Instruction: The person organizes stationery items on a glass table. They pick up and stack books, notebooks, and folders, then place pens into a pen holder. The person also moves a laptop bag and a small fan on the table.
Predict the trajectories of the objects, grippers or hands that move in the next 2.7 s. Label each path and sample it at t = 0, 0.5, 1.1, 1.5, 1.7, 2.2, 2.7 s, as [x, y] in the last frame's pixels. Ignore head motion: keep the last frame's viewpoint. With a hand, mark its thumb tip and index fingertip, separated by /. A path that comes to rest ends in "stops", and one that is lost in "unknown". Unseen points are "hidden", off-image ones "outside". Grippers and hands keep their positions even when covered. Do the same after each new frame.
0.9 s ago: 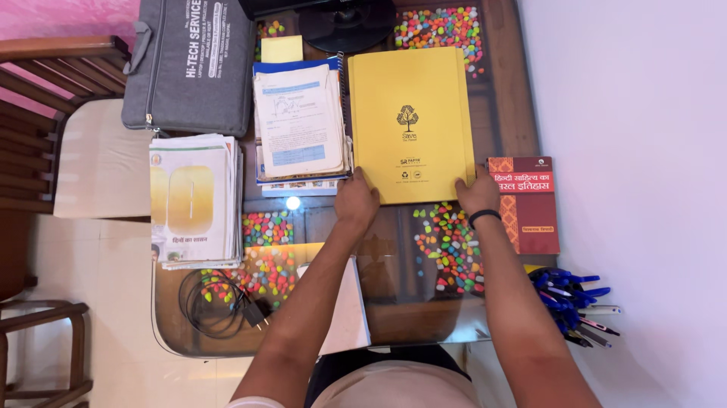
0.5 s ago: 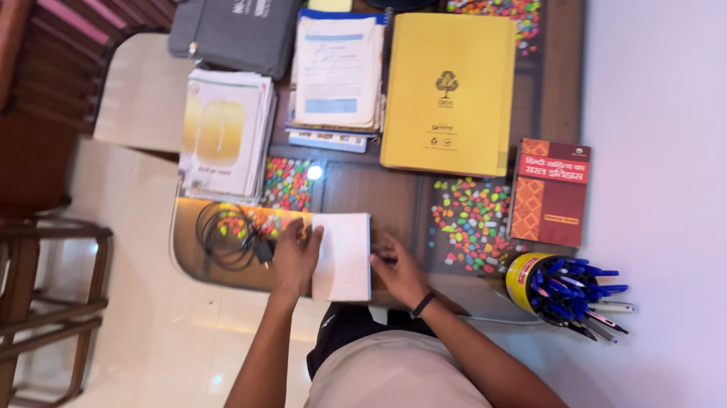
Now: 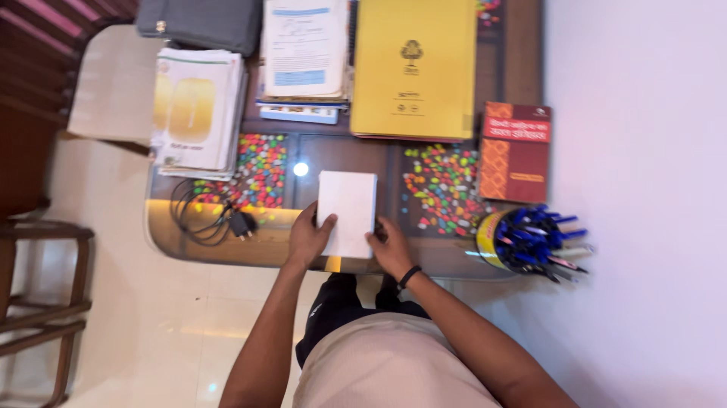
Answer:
small white notepad: [346, 214] [444, 192] [455, 196] stops
yellow pen holder full of pens: [517, 240] [517, 240] [517, 240] [529, 233] stops
left hand: [335, 216]/[324, 200] [433, 199]/[415, 181] [465, 246]/[460, 219] [503, 256]/[506, 218] [499, 250]/[500, 213] [413, 255]/[412, 234] [262, 245]/[252, 232]
right hand: [367, 234]/[377, 217] [466, 212]/[468, 199] [489, 271]/[495, 263] [529, 277]/[545, 262] [523, 268]/[538, 255] [484, 278]/[490, 274] [344, 245]/[341, 234]

